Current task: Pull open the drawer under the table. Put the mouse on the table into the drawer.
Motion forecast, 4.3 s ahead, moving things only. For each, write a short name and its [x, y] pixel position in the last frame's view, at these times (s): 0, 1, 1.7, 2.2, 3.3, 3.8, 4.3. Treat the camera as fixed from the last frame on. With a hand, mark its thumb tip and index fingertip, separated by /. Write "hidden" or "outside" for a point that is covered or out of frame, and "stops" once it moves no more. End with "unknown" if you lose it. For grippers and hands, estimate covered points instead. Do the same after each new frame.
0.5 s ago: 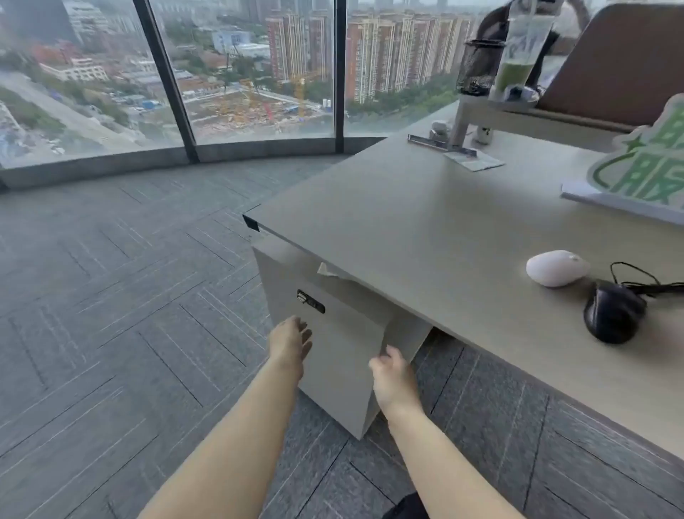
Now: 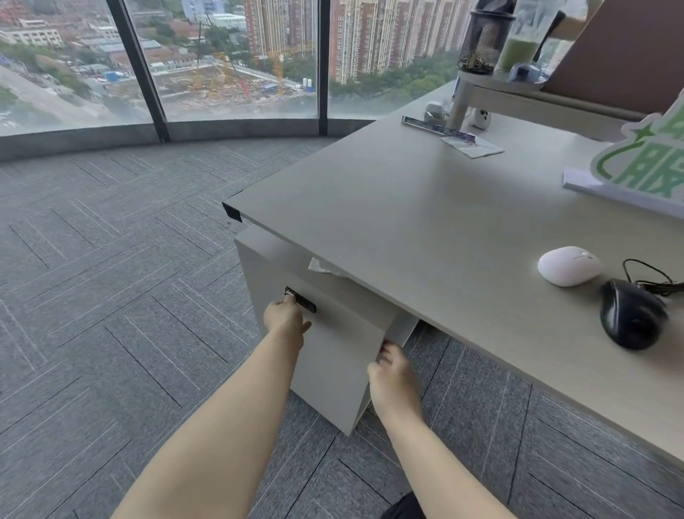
light wood drawer: [312, 300] [227, 408] [242, 375] stops
pale pinkish-white wireless mouse: [569, 265] [569, 265] [569, 265] [574, 264] [211, 365] [216, 376] [221, 387]
black wired mouse: [633, 314] [633, 314] [627, 310] [629, 309] [297, 343] [285, 388] [290, 385]
left hand: [292, 299]/[295, 302] [102, 482]/[118, 469] [494, 300]/[499, 276] [581, 270]/[574, 251] [219, 368]/[201, 354] [226, 353]/[218, 348] [567, 292]/[572, 281]
right hand: [374, 369]/[372, 348] outside [637, 325]/[652, 292] [634, 326]/[637, 309] [292, 352]/[286, 337] [288, 354]/[287, 351] outside/[672, 318]

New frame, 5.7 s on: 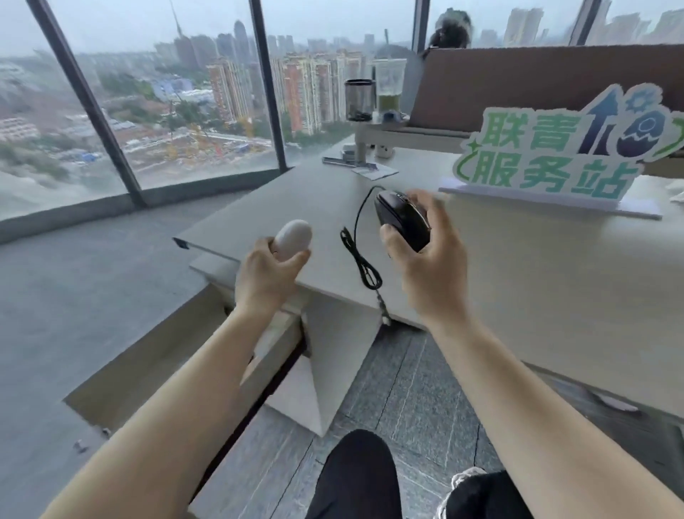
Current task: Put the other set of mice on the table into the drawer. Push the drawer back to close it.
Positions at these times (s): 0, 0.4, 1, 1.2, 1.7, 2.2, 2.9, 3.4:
light wood drawer: [176, 375] [176, 375] [176, 375] [176, 375] [176, 375] [188, 383] [244, 314] [253, 304]
white wireless mouse: [291, 239] [126, 357] [144, 411] [150, 428] [113, 449] [113, 449] hidden hidden
black wired mouse: [404, 219] [190, 315] [179, 395] [178, 409] [165, 423] [165, 423] [165, 423] hidden
left hand: [307, 248]/[279, 242] [156, 355]/[115, 364] [171, 430]/[169, 422] [155, 405]/[151, 411] [45, 442]/[50, 437] [100, 438]/[126, 421] [216, 325]/[233, 322] [235, 300]/[255, 298]
right hand: [387, 228]/[402, 197] [190, 323]/[202, 294] [188, 411]/[203, 387] [186, 389]/[200, 385] [157, 469]/[175, 469] [158, 486]/[186, 470] [272, 343]/[312, 328] [295, 319]/[316, 313]

